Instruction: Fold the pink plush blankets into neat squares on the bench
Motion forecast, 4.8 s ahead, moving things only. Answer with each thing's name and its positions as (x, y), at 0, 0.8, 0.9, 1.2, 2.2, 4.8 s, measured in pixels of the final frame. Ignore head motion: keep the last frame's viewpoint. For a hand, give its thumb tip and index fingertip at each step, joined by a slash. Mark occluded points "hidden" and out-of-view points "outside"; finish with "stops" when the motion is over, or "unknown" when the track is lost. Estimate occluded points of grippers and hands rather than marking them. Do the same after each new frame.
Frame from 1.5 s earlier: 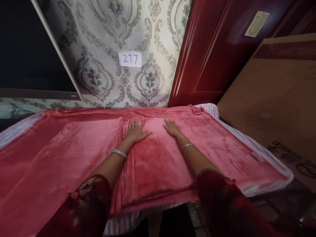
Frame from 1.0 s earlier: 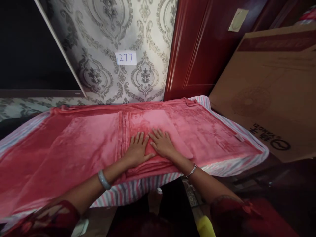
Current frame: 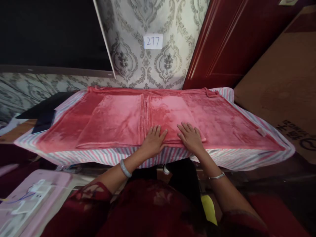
left hand: (167, 145)/(166, 130) (143, 134)/(138, 126) (145, 135)/(141, 127) (138, 126)/(139, 118) (152, 130)/(150, 121) (153, 101)/(146, 95)
right hand: (178, 132)/(176, 125) (179, 133)/(177, 127) (179, 134)/(176, 126) (179, 134)/(177, 127) (186, 130)/(184, 124) (170, 120)/(171, 113)

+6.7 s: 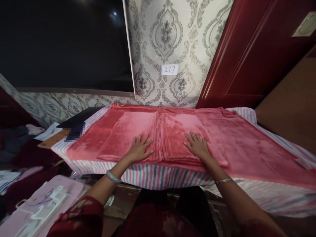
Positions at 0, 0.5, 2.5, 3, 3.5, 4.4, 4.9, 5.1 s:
left hand: (153, 152)/(153, 141) (124, 140)/(122, 133) unknown
right hand: (185, 143)/(185, 135) (152, 128)/(156, 119) (151, 138)/(153, 129) (150, 139)/(150, 128) (146, 145)/(150, 131) (150, 151)/(150, 136) (140, 155)/(141, 141) (141, 160)/(143, 146)

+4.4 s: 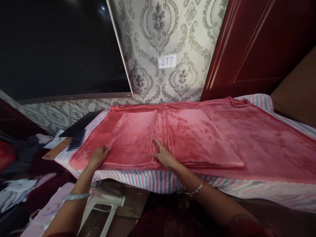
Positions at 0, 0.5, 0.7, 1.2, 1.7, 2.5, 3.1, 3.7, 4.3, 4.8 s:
left hand: (109, 148)/(107, 151) (141, 140)/(142, 131) (145, 139)/(146, 130) (157, 119)/(157, 114) (159, 116)/(158, 113) (164, 126)/(169, 127) (167, 122)/(169, 121) (174, 120)/(168, 115) (156, 132)/(154, 125) (126, 132)/(125, 130)
right hand: (153, 156)/(152, 139) (143, 162)/(143, 146) (145, 166)/(145, 151) (145, 167)/(144, 151) (155, 160)/(152, 152) (169, 152)/(168, 150) (170, 146)/(167, 141) (161, 154)/(161, 143) (164, 152)/(161, 143) (154, 160)/(150, 151)

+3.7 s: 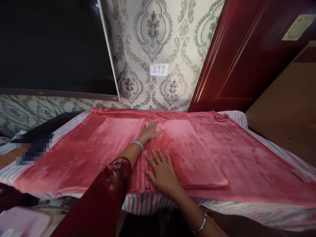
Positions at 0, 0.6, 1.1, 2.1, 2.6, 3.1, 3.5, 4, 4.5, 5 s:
folded pink plush blanket: (147, 151) (147, 151) (148, 149) (141, 158) (138, 159) (180, 152) (179, 150) (181, 149) (183, 148) (185, 150)
left hand: (162, 131)/(157, 124) (141, 143)/(140, 134) (106, 141)/(106, 138) (95, 142)/(101, 133) (107, 128)/(113, 119) (143, 143)/(141, 138) (154, 148)/(152, 143) (154, 153)/(154, 148) (158, 158)/(151, 146) (154, 178)/(161, 162)
right hand: (145, 171)/(146, 156) (148, 168)/(146, 157) (136, 177)/(133, 165) (118, 138)/(122, 129) (123, 117)/(122, 114) (200, 139)/(196, 142) (198, 135)/(197, 125) (205, 147)/(204, 137) (210, 153)/(210, 145) (214, 156)/(213, 143)

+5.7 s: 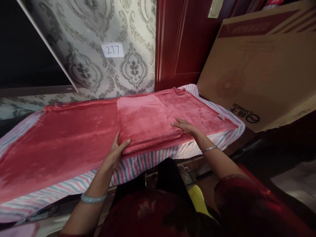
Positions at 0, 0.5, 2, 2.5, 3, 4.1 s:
folded pink plush blanket: (146, 120) (124, 132) (101, 154) (99, 150) (127, 126) (126, 127)
left hand: (131, 140)/(122, 132) (80, 142)/(81, 136) unknown
right hand: (170, 124)/(172, 118) (142, 147)/(139, 147) (153, 119)/(152, 122) (137, 120)/(136, 116) (156, 120)/(158, 119) (159, 130)/(163, 131)

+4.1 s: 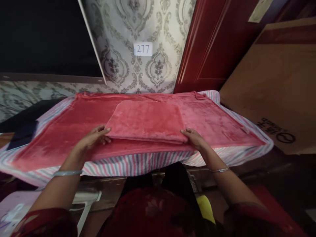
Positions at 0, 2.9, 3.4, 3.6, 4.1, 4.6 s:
folded pink plush blanket: (147, 121) (150, 129) (148, 124) (148, 123) (149, 124) (148, 125)
left hand: (114, 130)/(108, 129) (124, 105)/(123, 104) (121, 107)/(119, 106) (117, 118)/(114, 113) (115, 123)/(112, 119) (148, 131)/(143, 119)
right hand: (179, 130)/(181, 132) (173, 111)/(171, 112) (175, 113)/(173, 113) (178, 125)/(180, 119) (180, 132)/(183, 123) (153, 127)/(152, 117)

